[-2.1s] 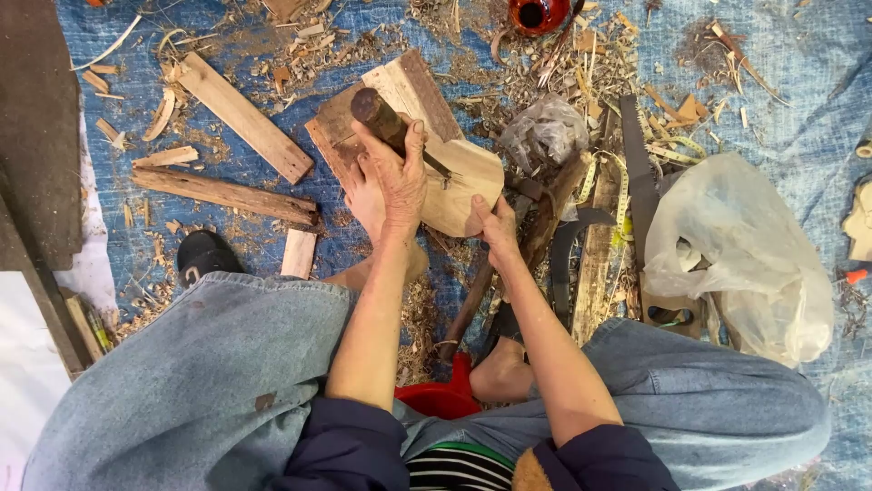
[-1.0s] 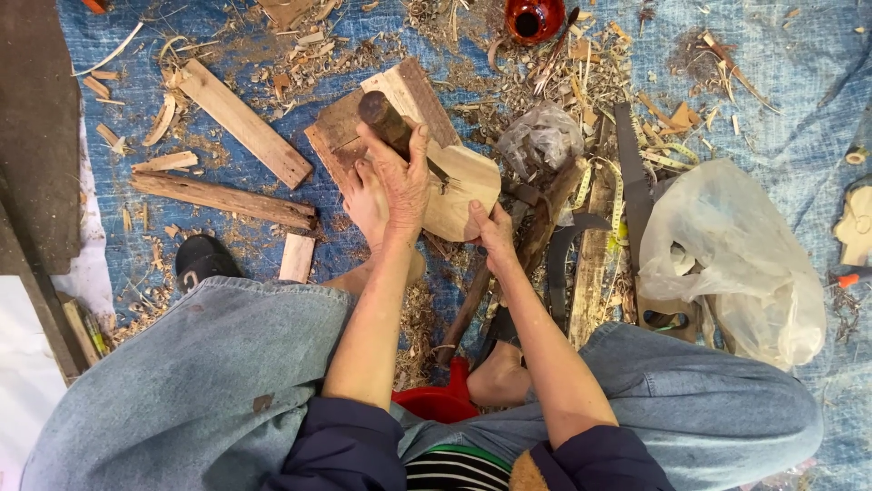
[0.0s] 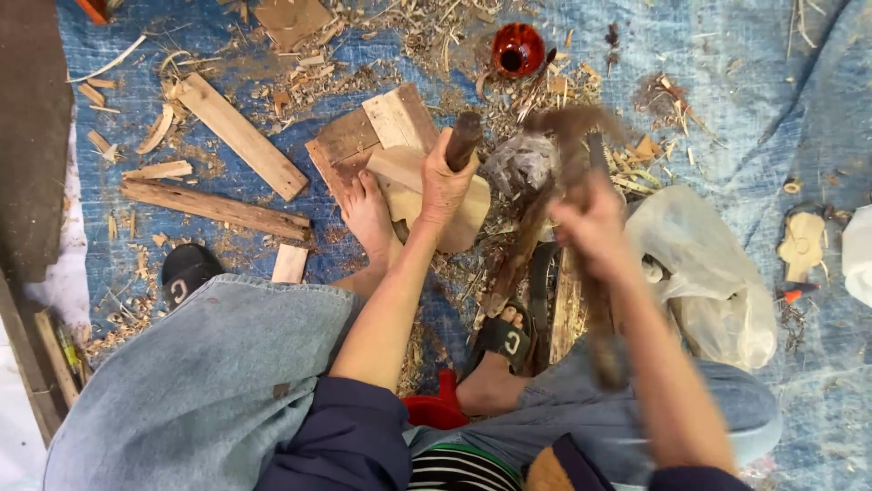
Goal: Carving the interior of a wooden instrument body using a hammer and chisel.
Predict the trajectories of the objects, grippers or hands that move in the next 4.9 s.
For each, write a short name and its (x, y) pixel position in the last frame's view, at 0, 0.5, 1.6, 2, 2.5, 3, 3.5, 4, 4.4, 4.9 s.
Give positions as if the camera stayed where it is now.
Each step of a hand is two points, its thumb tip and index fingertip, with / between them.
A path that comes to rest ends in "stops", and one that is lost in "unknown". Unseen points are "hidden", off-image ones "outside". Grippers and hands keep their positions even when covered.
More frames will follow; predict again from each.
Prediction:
violin-shaped wooden body: (426, 195) (426, 195) (426, 195) (426, 195) (426, 195) (430, 195) (444, 181) (529, 156) (602, 195) (605, 199)
wooden-handled chisel: (455, 157) (456, 148) (439, 145) (411, 140) (435, 179) (379, 161) (356, 157) (347, 155) (358, 168) (358, 172)
claw hammer: (589, 232) (632, 219) (677, 222) (542, 291) (495, 298) (504, 309) stops
left hand: (478, 155)/(470, 138) (478, 148)/(464, 113) (465, 141)/(445, 114) (442, 117)/(430, 126) (470, 176)/(455, 176) (433, 130)/(405, 128) (394, 134)/(378, 139) (390, 137)/(374, 138) (402, 151)/(385, 146) (403, 154)/(386, 149)
right hand: (551, 202)/(566, 193) (556, 165)/(574, 122) (572, 167)/(591, 134) (540, 225)/(540, 236) (490, 241)/(524, 231) (450, 227)/(455, 226) (483, 206)/(486, 204) (552, 220)/(557, 204) (571, 266)/(584, 288) (580, 276)/(574, 262)

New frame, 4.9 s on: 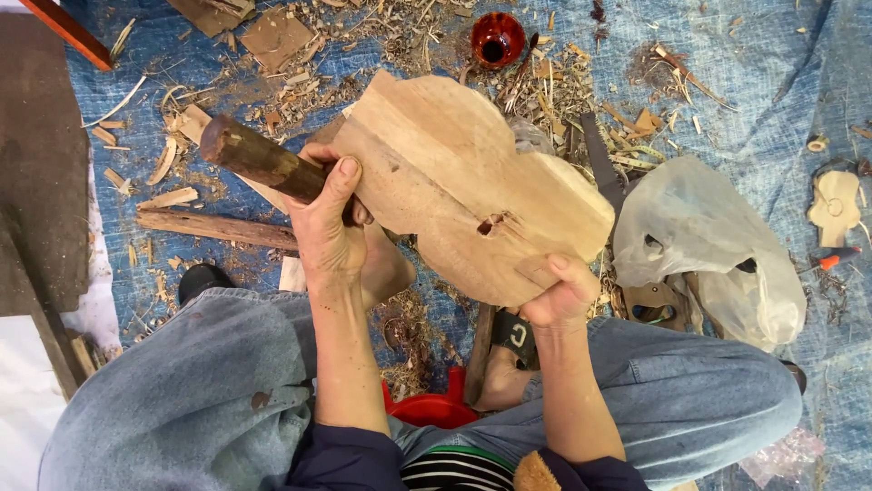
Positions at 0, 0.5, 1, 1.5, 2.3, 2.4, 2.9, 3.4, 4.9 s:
violin-shaped wooden body: (463, 187) (457, 184) (451, 175) (472, 177) (487, 165) (502, 166) (437, 156) (524, 113) (501, 139)
wooden-handled chisel: (307, 183) (313, 175) (320, 184) (340, 189) (355, 219) (399, 252) (307, 215) (340, 182) (398, 198)
left hand: (348, 160)/(334, 158) (358, 152)/(346, 151) (379, 164)/(349, 148) (404, 173)/(376, 150) (409, 179)/(389, 161) (458, 208)/(429, 194) (361, 163)/(330, 146) (390, 156)/(361, 122) (443, 217)/(424, 191)
right hand: (556, 264)/(548, 251) (562, 244)/(546, 206) (524, 203)/(579, 168) (530, 201)/(529, 208) (518, 193)/(522, 207) (520, 190)/(522, 205) (519, 254)/(563, 146) (544, 220)/(548, 194) (547, 239)/(553, 211)

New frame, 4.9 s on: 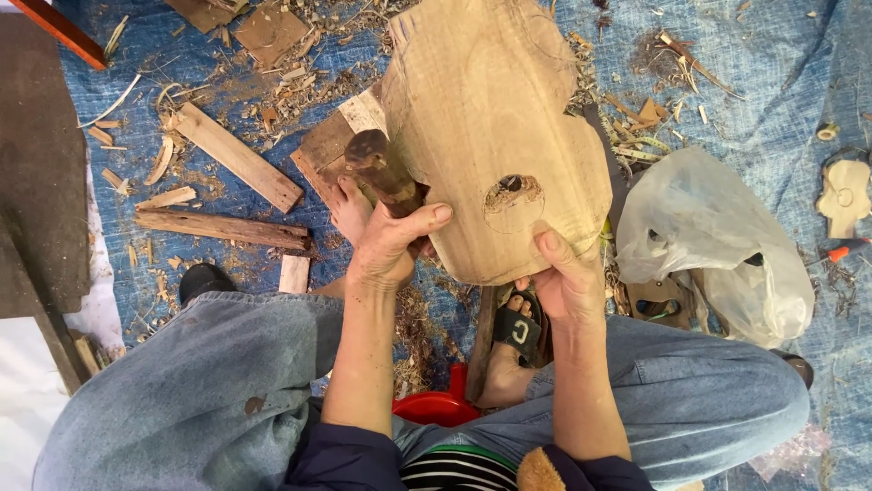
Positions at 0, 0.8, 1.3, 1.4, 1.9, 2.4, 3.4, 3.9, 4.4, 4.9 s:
violin-shaped wooden body: (493, 136) (475, 137) (479, 137) (478, 136) (474, 138) (439, 141) (398, 165) (395, 155) stops
wooden-handled chisel: (399, 195) (395, 189) (401, 189) (400, 187) (390, 182) (382, 177) (286, 166) (356, 129) (377, 124) (381, 126)
left hand: (445, 214)/(425, 187) (445, 214)/(424, 191) (444, 214)/(425, 185) (445, 210)/(425, 182) (442, 200)/(415, 174) (435, 167)/(411, 150) (306, 146)/(249, 129) (376, 107)/(368, 107) (399, 100)/(396, 108) (404, 101)/(401, 111)
right hand: (551, 236)/(558, 207) (541, 237)/(547, 214) (542, 232)/(541, 205) (542, 229)/(542, 204) (542, 234)/(553, 202) (480, 215)/(481, 201) (464, 185)/(468, 174) (504, 214)/(500, 205) (526, 260)/(520, 247) (520, 258)/(514, 246)

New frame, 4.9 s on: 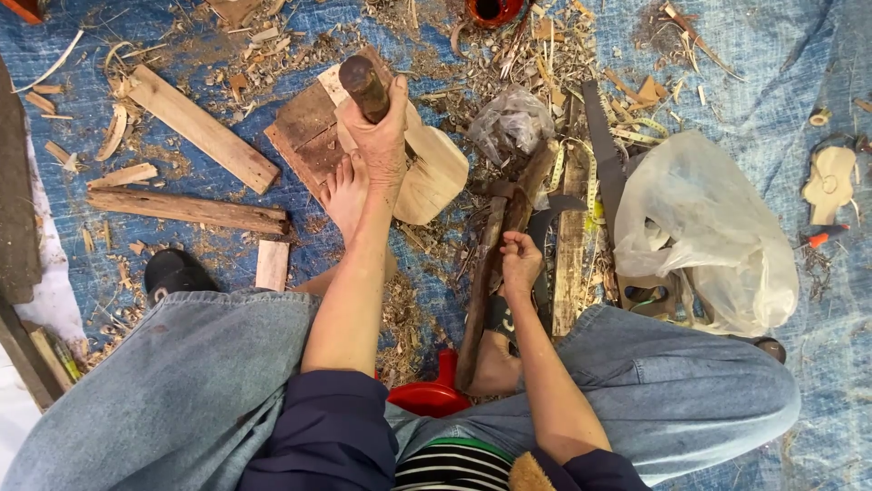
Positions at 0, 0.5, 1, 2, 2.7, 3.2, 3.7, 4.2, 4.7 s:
wooden-handled chisel: (373, 109) (380, 111) (389, 119) (383, 128) (433, 134) (363, 108) (385, 111) (399, 107) (423, 106)
claw hammer: (485, 277) (485, 277) (485, 278) (558, 202) (485, 287) (490, 290) (484, 270) stops
left hand: (401, 82)/(396, 93) (409, 87)/(404, 92) (417, 99)/(407, 99) (408, 101)/(400, 113) (475, 137)/(470, 107) (393, 93)/(340, 74) (429, 90)/(401, 82) (449, 86)/(414, 88) (469, 86)/(433, 94)
right hand: (510, 246)/(505, 234) (501, 239)/(500, 234) (482, 250)/(510, 228) (520, 207)/(553, 153) (471, 240)/(478, 231) (481, 236)/(481, 227) (468, 224)/(469, 211) stops

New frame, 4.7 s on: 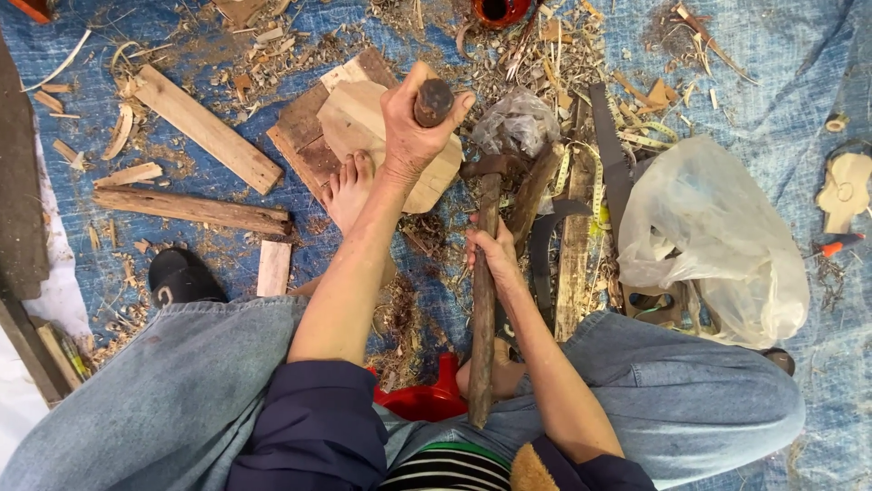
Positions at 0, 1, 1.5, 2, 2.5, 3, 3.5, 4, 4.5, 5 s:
wooden-handled chisel: (428, 115) (465, 144) (454, 145) (468, 167) (488, 171) (462, 154) (453, 151) (451, 148) (456, 143) (450, 149)
claw hammer: (485, 277) (558, 231) (549, 225) (562, 235) (620, 270) (577, 261) (566, 242) (556, 231) (563, 230) (562, 237)
left hand: (474, 95)/(439, 103) (510, 137)/(493, 136) (504, 134)/(488, 140) (514, 163)/(511, 136) (529, 171)/(524, 160) (509, 141)/(499, 144) (511, 134)/(500, 139) (506, 135)/(493, 135) (504, 132)/(494, 129) (500, 126)/(491, 127)
right hand: (470, 233)/(471, 218) (535, 242)/(558, 210) (523, 234)/(539, 222) (529, 232)/(544, 203) (597, 258)/(614, 243) (581, 273)/(589, 262) (539, 257)/(551, 243) (563, 252)/(572, 241) (541, 240)/(547, 241) (540, 239)/(549, 241)

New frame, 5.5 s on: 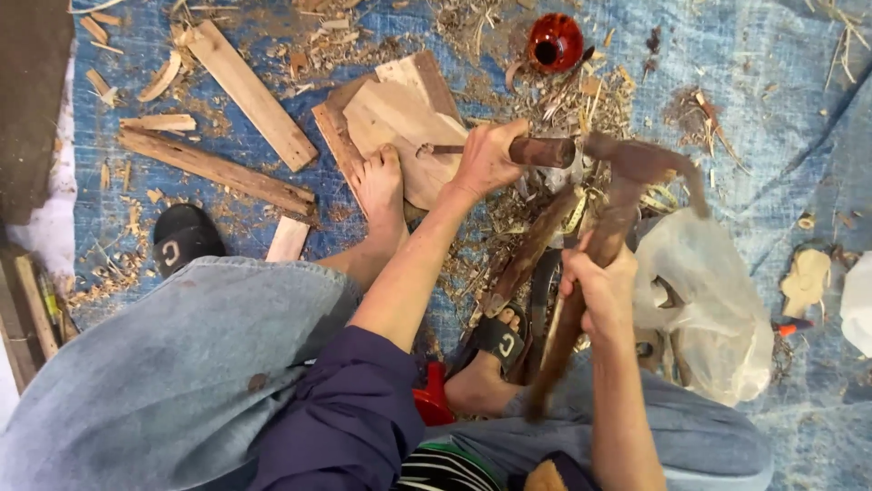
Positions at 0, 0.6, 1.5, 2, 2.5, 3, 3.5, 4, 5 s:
violin-shaped wooden body: (405, 140) (405, 140) (405, 140) (405, 140) (443, 138) (515, 151) (625, 243) (648, 266) (665, 233)
wooden-handled chisel: (501, 150) (475, 215) (399, 104) (555, 226) (521, 217) (521, 217) hidden hidden hidden
claw hammer: (597, 256) (497, 312) (474, 309) stops
left hand: (537, 154)/(522, 147) (490, 227)/(496, 229) (428, 93)/(416, 91) (416, 101)/(382, 105) (410, 116)/(358, 113) (439, 134)/(436, 136) (488, 182)/(480, 170) (477, 189)/(456, 165) (520, 218)/(494, 205)
right hand: (570, 259)/(583, 255) (494, 271)/(496, 275) (490, 240)/(522, 229) (530, 251)/(521, 255) (526, 260)/(526, 251) (531, 245)/(525, 239) (588, 258)/(585, 240) (583, 271)/(592, 240) (581, 284)/(585, 262)

